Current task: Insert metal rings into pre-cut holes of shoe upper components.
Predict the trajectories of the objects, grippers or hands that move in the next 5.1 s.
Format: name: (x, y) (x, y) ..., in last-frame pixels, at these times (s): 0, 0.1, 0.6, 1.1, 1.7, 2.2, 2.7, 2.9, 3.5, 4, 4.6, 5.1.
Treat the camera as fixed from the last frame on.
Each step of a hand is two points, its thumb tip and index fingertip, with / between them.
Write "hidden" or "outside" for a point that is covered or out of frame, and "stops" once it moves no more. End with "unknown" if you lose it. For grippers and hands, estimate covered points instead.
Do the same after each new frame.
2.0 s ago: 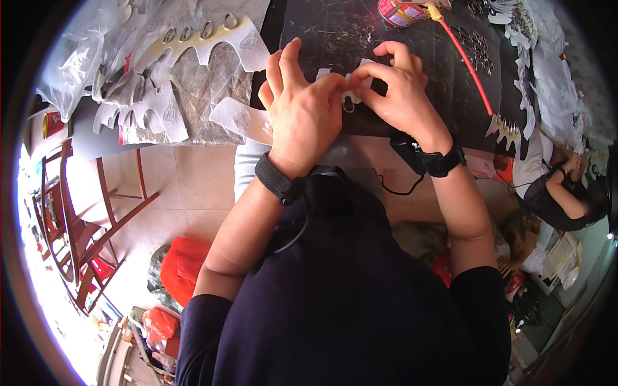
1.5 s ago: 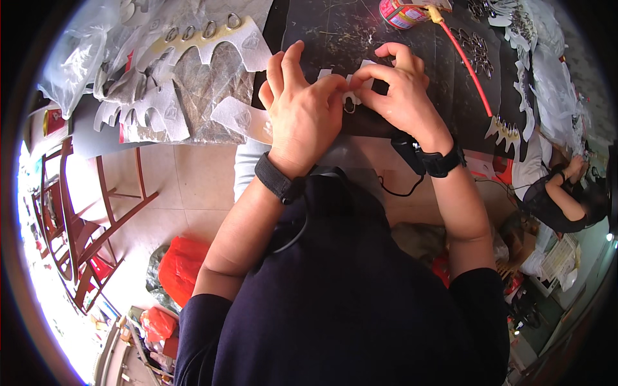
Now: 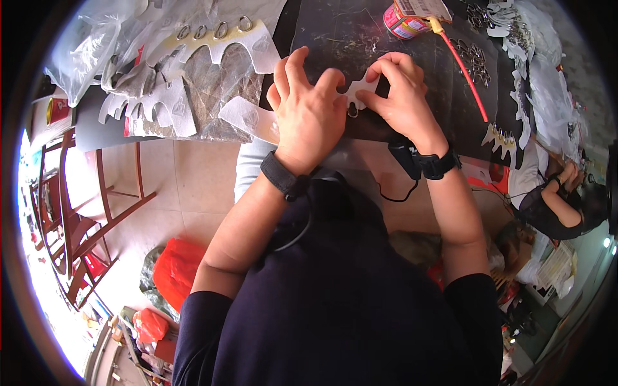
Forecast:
white scalloped shoe upper piece with metal rings: (350, 97) (351, 97) (350, 97) (320, 103) (308, 110) (292, 117) (322, 112) (327, 113) (331, 113) (329, 114) (326, 123) (318, 120)
right hand: (363, 96)/(371, 79) (362, 95)/(371, 78) (354, 90)/(358, 65) (358, 95)/(360, 86) (349, 133)/(355, 119) (330, 155)/(340, 136) (343, 150)/(356, 105) (346, 147)/(355, 107) (349, 148)/(352, 99) (347, 153)/(342, 111) (345, 128)/(354, 114) (329, 133)/(339, 102)

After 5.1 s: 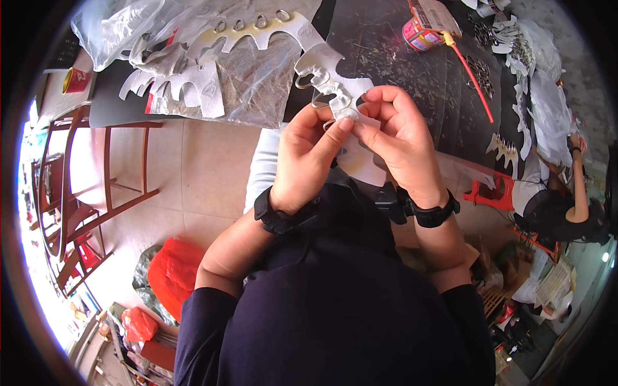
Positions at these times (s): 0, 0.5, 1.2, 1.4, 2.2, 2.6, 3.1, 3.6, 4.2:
white scalloped shoe upper piece with metal rings: (348, 111) (347, 113) (345, 107) (351, 112) (359, 126) (354, 112) (355, 113) (348, 121) (348, 125)
left hand: (347, 118)/(348, 115) (336, 109)/(335, 112) (339, 110)/(340, 113) (331, 110)/(346, 109) (346, 122)/(359, 117) (332, 108)/(346, 109) (344, 114)/(336, 106) (327, 106)/(337, 103) (328, 109)/(336, 107)
right hand: (357, 123)/(366, 98) (355, 135)/(358, 102) (356, 123)/(354, 99) (362, 126)/(358, 102) (367, 139)/(366, 93) (372, 138)/(369, 96) (361, 101)/(359, 92) (356, 112)/(346, 96) (360, 123)/(353, 99)

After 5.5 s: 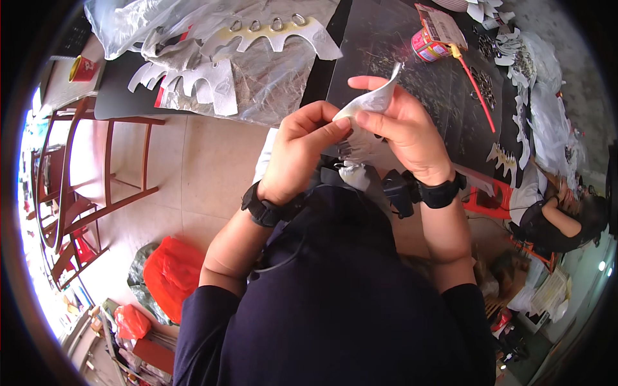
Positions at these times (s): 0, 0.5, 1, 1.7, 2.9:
white scalloped shoe upper piece with metal rings: (361, 125) (350, 104) (372, 111) (363, 113) (365, 117)
left hand: (341, 117)/(345, 123) (319, 96)/(331, 103) (340, 131)/(356, 128) (348, 109)/(351, 88) (377, 128)/(380, 124)
right hand: (368, 112)/(353, 80) (361, 155)/(370, 109) (407, 137)/(387, 102) (409, 135)/(400, 108) (393, 128)/(394, 130)

